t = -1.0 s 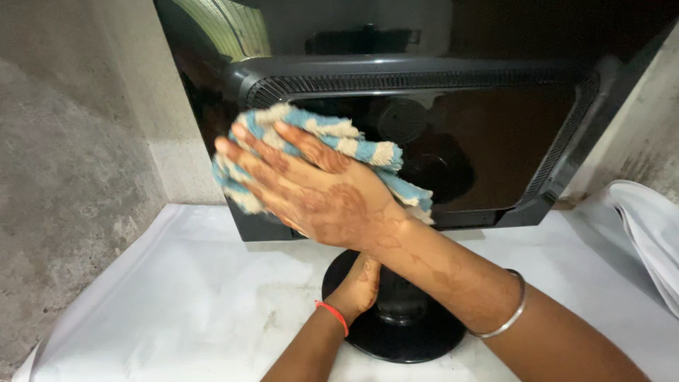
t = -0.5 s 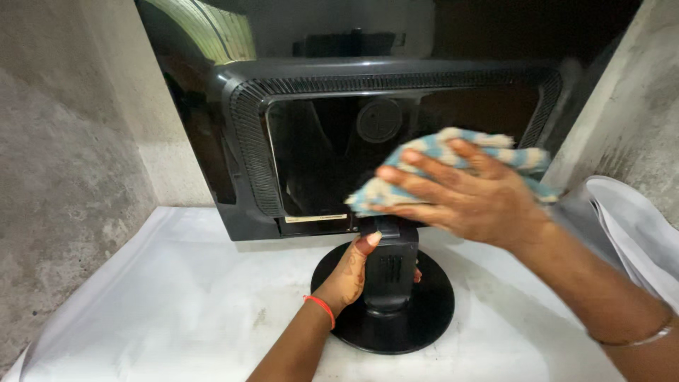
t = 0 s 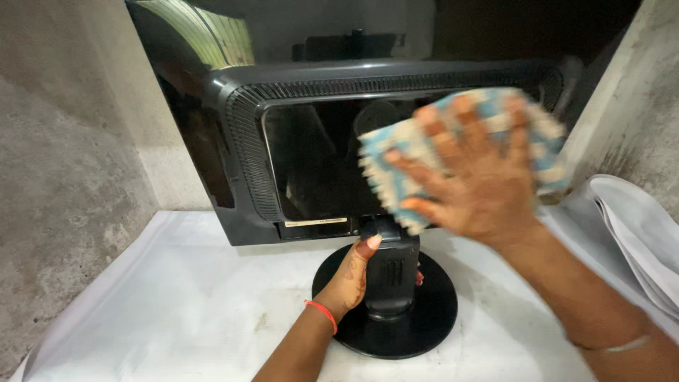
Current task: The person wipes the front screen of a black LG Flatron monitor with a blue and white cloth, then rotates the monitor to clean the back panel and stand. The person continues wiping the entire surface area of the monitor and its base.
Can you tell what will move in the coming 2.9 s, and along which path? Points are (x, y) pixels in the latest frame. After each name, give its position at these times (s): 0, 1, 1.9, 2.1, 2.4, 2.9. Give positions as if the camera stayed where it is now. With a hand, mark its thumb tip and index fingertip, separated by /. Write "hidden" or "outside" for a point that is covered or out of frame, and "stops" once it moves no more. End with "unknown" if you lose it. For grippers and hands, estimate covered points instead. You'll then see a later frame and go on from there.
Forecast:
blue and white striped cloth: (458, 154) (526, 85) (429, 76) (525, 77) (528, 150) (459, 78)
right hand: (405, 207)/(390, 150) (516, 60)/(538, 4) (370, 106)/(370, 43) (495, 92)/(511, 27) (495, 176)/(535, 122) (371, 91)/(403, 7)

